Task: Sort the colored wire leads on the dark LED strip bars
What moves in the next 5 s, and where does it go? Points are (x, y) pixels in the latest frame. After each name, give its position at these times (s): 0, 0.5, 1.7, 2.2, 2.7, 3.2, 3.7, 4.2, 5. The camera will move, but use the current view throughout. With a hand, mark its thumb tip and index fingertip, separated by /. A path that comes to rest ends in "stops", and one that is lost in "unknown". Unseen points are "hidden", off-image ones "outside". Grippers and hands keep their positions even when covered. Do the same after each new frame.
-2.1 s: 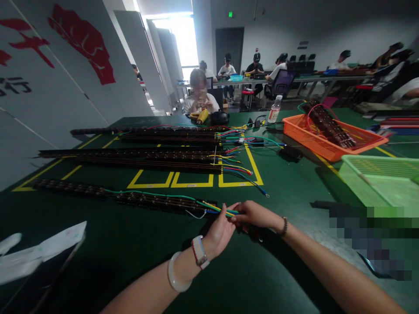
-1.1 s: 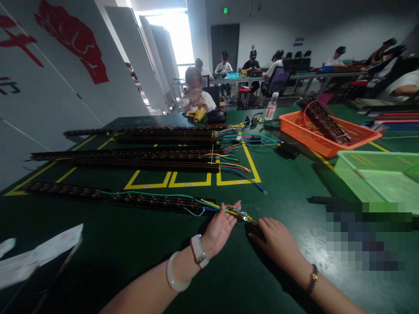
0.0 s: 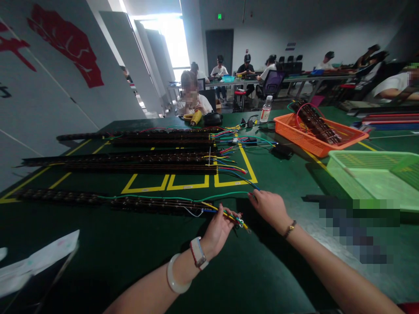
yellow wire lead: (217, 209) (217, 209) (227, 205) (225, 200) stops
short green wire lead with yellow terminal: (232, 217) (232, 216) (227, 210) (232, 211) (233, 211) (233, 212) (233, 204) (234, 208) (233, 208)
left hand: (221, 204)/(229, 212) (221, 204)/(229, 212) (222, 204)/(232, 208) (224, 205)/(234, 208) (224, 204)/(235, 207) (224, 204)/(235, 207) (226, 205)/(237, 217) (226, 205)/(236, 216) (226, 204)/(239, 215)
right hand: (250, 195)/(256, 200) (247, 199)/(253, 200) (244, 211)/(245, 219) (243, 200)/(246, 208) (242, 204)/(247, 210) (247, 218)/(255, 227) (249, 207)/(254, 214) (247, 213)/(256, 224) (239, 216)/(246, 227)

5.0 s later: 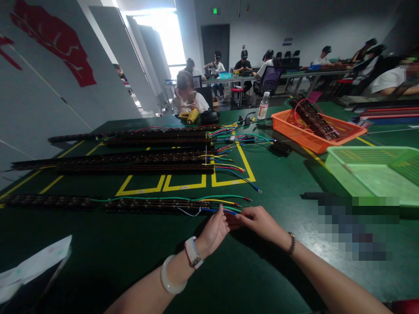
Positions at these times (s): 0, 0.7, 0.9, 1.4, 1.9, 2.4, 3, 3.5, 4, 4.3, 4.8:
long green wire lead with red terminal: (216, 196) (216, 196) (216, 196) (209, 199) (206, 204) (198, 207) (200, 206) (200, 212) stops
yellow wire lead: (221, 201) (221, 201) (221, 201) (216, 203) (215, 208) (206, 210) (208, 209) (208, 214) stops
short green wire lead with yellow terminal: (230, 208) (227, 207) (227, 207) (216, 207) hidden hidden hidden hidden (224, 221) stops
blue wire lead: (216, 210) (213, 213) (213, 213) (213, 213) (213, 213) (207, 215) stops
left hand: (223, 204)/(236, 215) (238, 219)/(237, 241) (238, 220)/(236, 241) (238, 220)/(236, 242) (226, 209)/(244, 227) (223, 205)/(245, 218) (220, 209)/(223, 206) (222, 208)/(224, 211) (224, 209)/(229, 210) (223, 207)/(226, 211) (223, 207)/(225, 211)
right hand: (236, 216)/(244, 227) (237, 222)/(242, 228) (239, 209)/(243, 214) (220, 218)/(220, 202) (220, 214)/(227, 214) (223, 211)/(227, 214) (223, 215)/(220, 209) (226, 216)/(227, 213) (243, 232)/(255, 231) (252, 232)/(254, 232) (248, 240)/(250, 240)

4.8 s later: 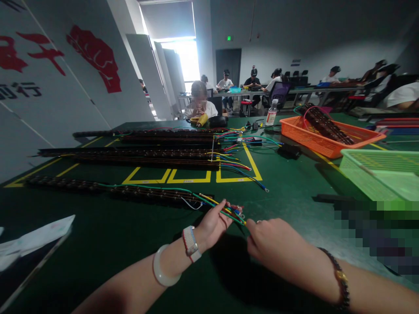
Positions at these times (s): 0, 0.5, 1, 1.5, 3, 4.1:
long green wire lead with red terminal: (204, 199) (220, 186) stops
yellow wire lead: (213, 201) (216, 202) (216, 201) (217, 201) (225, 193) (223, 194)
right hand: (252, 234)/(254, 235) (254, 184)/(260, 186) (247, 188)/(254, 193) (240, 208)/(248, 208) (242, 195)/(249, 204) (241, 211)/(255, 216)

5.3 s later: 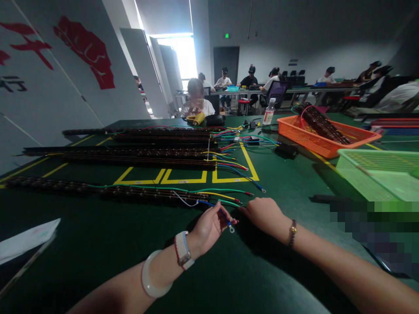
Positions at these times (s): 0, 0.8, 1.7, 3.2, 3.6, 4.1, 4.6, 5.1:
long green wire lead with red terminal: (218, 189) (218, 189) (218, 189) (210, 196) (205, 198) stops
yellow wire lead: (219, 194) (219, 194) (219, 194) (216, 203) (214, 201) (209, 201) (209, 202) (212, 204)
short green wire lead with yellow terminal: (229, 203) (229, 204) (229, 204) hidden hidden hidden hidden (228, 212)
blue wire lead: (213, 206) (221, 210) (214, 209) (214, 209) (206, 207) stops
left hand: (222, 202)/(226, 211) (220, 200)/(228, 208) (236, 213)/(241, 242) (227, 204)/(241, 227) (229, 204)/(244, 216) (222, 202)/(224, 205) (223, 204)/(230, 204) (223, 201)/(230, 205)
right hand: (241, 208)/(252, 214) (232, 218)/(238, 220) (238, 223)/(241, 226) (227, 207)/(229, 208) (227, 208)/(229, 207) (228, 213)/(223, 209) (236, 204)/(246, 207) (246, 234)/(253, 230)

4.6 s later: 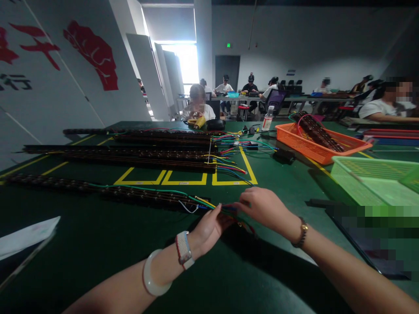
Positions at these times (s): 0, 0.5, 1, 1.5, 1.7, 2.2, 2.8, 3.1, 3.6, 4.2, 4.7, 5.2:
long green wire lead with red terminal: (203, 202) (205, 202) (207, 201) (217, 190) stops
yellow wire lead: (209, 203) (213, 205) (218, 211) (214, 207) (214, 207) (214, 206) (213, 206) (214, 207) (215, 205) (221, 199) stops
right hand: (236, 206)/(245, 209) (245, 235)/(251, 232) (246, 216)/(254, 222) (245, 189)/(247, 190) (242, 192)/(245, 193) (241, 194)/(243, 196) (246, 230)/(241, 221) (232, 232)/(236, 228) (234, 223)/(237, 224) (239, 202)/(242, 209) (239, 198)/(243, 208) (238, 203)/(246, 210)

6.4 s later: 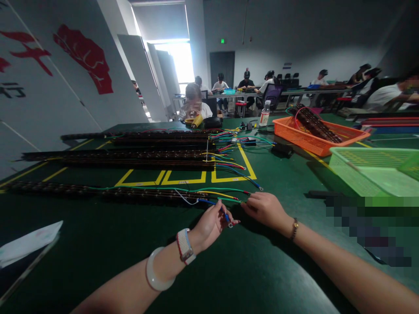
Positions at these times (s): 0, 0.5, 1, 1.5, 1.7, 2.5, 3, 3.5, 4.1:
long green wire lead with red terminal: (215, 188) (215, 188) (215, 188) (215, 188) (215, 188) (215, 188) (215, 188) (215, 188) (214, 197)
yellow wire lead: (218, 194) (218, 194) (218, 194) (218, 194) (218, 194) (218, 194) (218, 194) (218, 194) (222, 203)
short green wire lead with yellow terminal: (228, 199) (227, 202) (227, 203) (227, 203) (227, 203) (227, 203) (227, 203) (227, 203) (223, 207)
left hand: (223, 201)/(226, 209) (223, 201)/(226, 209) (222, 199)/(226, 209) (232, 206)/(238, 216) (235, 208)/(239, 222) (243, 223)/(241, 242) (242, 223)/(239, 242) (242, 223)/(240, 242) (246, 224)/(241, 244)
right hand: (243, 205)/(252, 211) (240, 209)/(251, 216) (231, 224)/(236, 223) (237, 206)/(242, 213) (235, 208)/(242, 215) (234, 215)/(241, 221) (235, 215)/(242, 219) (239, 196)/(238, 191) (225, 212)/(230, 210)

